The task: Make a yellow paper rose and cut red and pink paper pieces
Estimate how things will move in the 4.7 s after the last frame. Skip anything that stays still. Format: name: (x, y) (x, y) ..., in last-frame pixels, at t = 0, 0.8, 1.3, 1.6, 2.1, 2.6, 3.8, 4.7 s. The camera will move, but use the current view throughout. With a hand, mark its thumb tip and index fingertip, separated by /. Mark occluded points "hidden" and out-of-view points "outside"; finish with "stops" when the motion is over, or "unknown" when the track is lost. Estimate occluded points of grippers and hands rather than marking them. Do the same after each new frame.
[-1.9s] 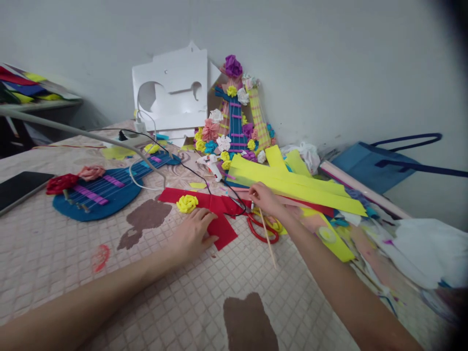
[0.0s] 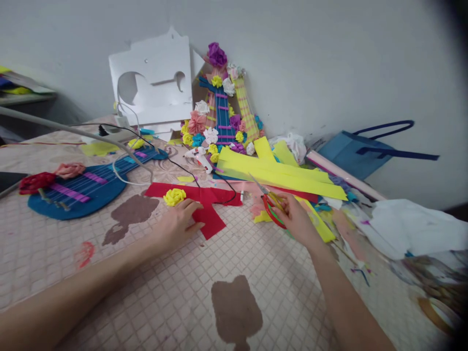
small red paper piece: (209, 220) (217, 235) (223, 235) (223, 235) (228, 231) (225, 234) (203, 214) (230, 197)
red and yellow scissors: (269, 202) (255, 217) (248, 221) (248, 220) (253, 218) (253, 217) hidden (260, 234)
left hand: (202, 221)/(204, 210) (215, 236)/(211, 233) (220, 230)/(209, 237) (222, 245)/(216, 232) (222, 249)/(222, 211) (216, 245)/(224, 227) (201, 225)/(213, 197) (204, 237)/(219, 200)
right hand: (273, 208)/(273, 197) (245, 227)/(251, 219) (233, 232)/(243, 226) (234, 231)/(244, 226) (238, 226)/(247, 220) (237, 225)/(246, 221) unknown

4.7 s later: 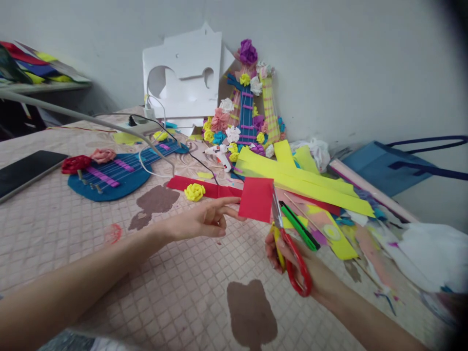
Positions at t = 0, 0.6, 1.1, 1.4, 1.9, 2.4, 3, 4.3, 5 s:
small red paper piece: (257, 199) (231, 211) (243, 229) (242, 235) (232, 218) (232, 217) (237, 209) (226, 226) (225, 227)
red and yellow scissors: (284, 241) (272, 241) (266, 217) (263, 219) (263, 214) (265, 219) stops
left hand: (228, 236)/(244, 201) (230, 212)/(230, 207) (237, 233)/(244, 226) (243, 237)/(245, 235) (234, 222)/(235, 222) (233, 221)/(234, 219) (233, 237)/(243, 224) (215, 238)/(219, 240) (215, 232)/(212, 234)
right hand: (277, 240)/(269, 245) (263, 248)/(261, 245) (257, 221)/(252, 221) (252, 225)/(252, 222) (263, 223)/(266, 214) (248, 240)/(243, 221) (251, 232)/(242, 225) (240, 241)/(233, 240) (236, 232)/(232, 223)

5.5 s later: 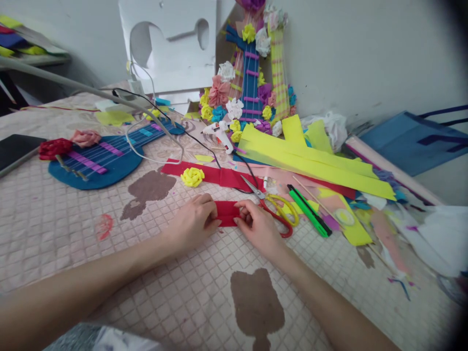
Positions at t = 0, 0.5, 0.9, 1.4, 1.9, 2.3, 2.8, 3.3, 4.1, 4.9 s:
left hand: (214, 219)/(213, 222) (213, 219)/(218, 212) (214, 215)/(216, 218) (214, 213)/(214, 216) (216, 209)/(218, 210) (216, 218)/(219, 209) (214, 212)/(219, 210) (217, 217)/(219, 209) stops
right hand: (239, 219)/(235, 208) (239, 218)/(234, 205) (239, 218)/(234, 206) (239, 218)/(234, 206) (239, 216)/(234, 205) (239, 216)/(233, 206) (238, 216)/(233, 205) (238, 217)/(232, 205) (238, 216)/(233, 205) (236, 241)/(228, 223)

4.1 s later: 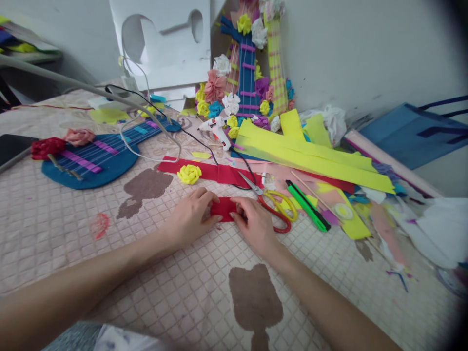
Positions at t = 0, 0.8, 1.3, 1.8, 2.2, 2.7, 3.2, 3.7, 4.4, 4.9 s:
left hand: (217, 214)/(217, 206) (216, 215)/(218, 205) (214, 213)/(217, 205) (205, 203)/(214, 202) (219, 224)/(220, 225) (216, 224)/(223, 215) (223, 211)/(216, 213) (227, 213)/(224, 216) (227, 215)/(221, 218) (228, 210)/(222, 216)
right hand: (235, 213)/(230, 202) (234, 237)/(225, 219) (231, 238)/(222, 222) (244, 239)/(232, 226) (249, 229)/(239, 218) (238, 220)/(229, 218) (230, 224)/(234, 210) (231, 220)/(230, 222) (235, 217)/(241, 223) (235, 217)/(242, 225)

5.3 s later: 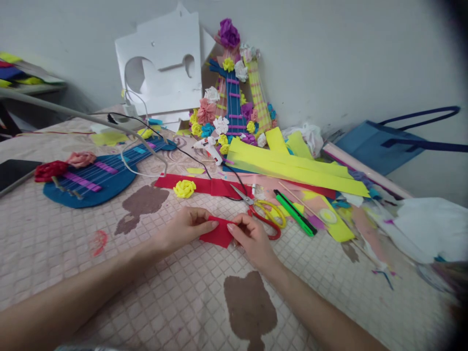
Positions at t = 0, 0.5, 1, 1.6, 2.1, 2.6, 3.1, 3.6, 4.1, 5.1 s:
small red paper piece: (218, 232) (217, 235) (217, 237) (235, 242) (228, 224) (225, 221) (225, 222) (225, 227) (225, 226) (225, 235)
left hand: (223, 225)/(214, 231) (222, 221)/(217, 232) (221, 222)/(217, 233) (237, 224)/(235, 230) (237, 218)/(236, 221) (234, 214)/(231, 218) (232, 215)/(226, 219) (232, 213)/(225, 222) (232, 213)/(226, 221) (233, 218)/(226, 224)
right hand: (229, 225)/(232, 232) (227, 227)/(231, 236) (228, 223)/(229, 232) (242, 231)/(242, 227) (242, 222)/(242, 217) (234, 227)/(241, 236) (235, 225)/(242, 233) (234, 228)/(242, 236) (241, 217)/(242, 231) (234, 228)/(239, 236)

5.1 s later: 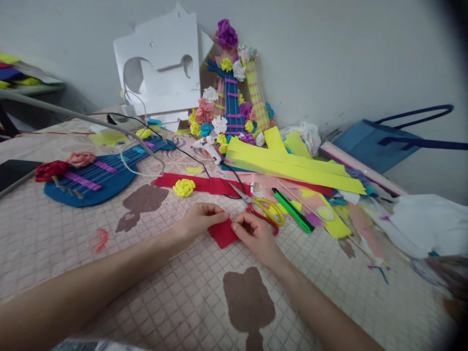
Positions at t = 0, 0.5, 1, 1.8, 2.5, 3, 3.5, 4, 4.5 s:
small red paper piece: (224, 232) (226, 224) (223, 219) (226, 230) (226, 219) (218, 206) (216, 204) (227, 218) (205, 184)
red and yellow scissors: (258, 206) (258, 206) (258, 206) (258, 206) (258, 206) (255, 206) (267, 196) (261, 212) (238, 240)
left hand: (232, 216)/(225, 222) (232, 216)/(221, 225) (232, 218)/(228, 220) (234, 223)/(227, 228) (234, 221)/(226, 224) (227, 210)/(223, 209) (224, 207)/(221, 206) (235, 221)/(235, 220) (210, 187)/(208, 187)
right hand: (233, 226)/(238, 233) (238, 216)/(240, 227) (234, 219)/(238, 228) (238, 217)/(241, 226) (234, 218)/(240, 227) (259, 218)/(262, 207) (263, 209)/(263, 205) (239, 222)/(245, 214) (258, 236)/(219, 250)

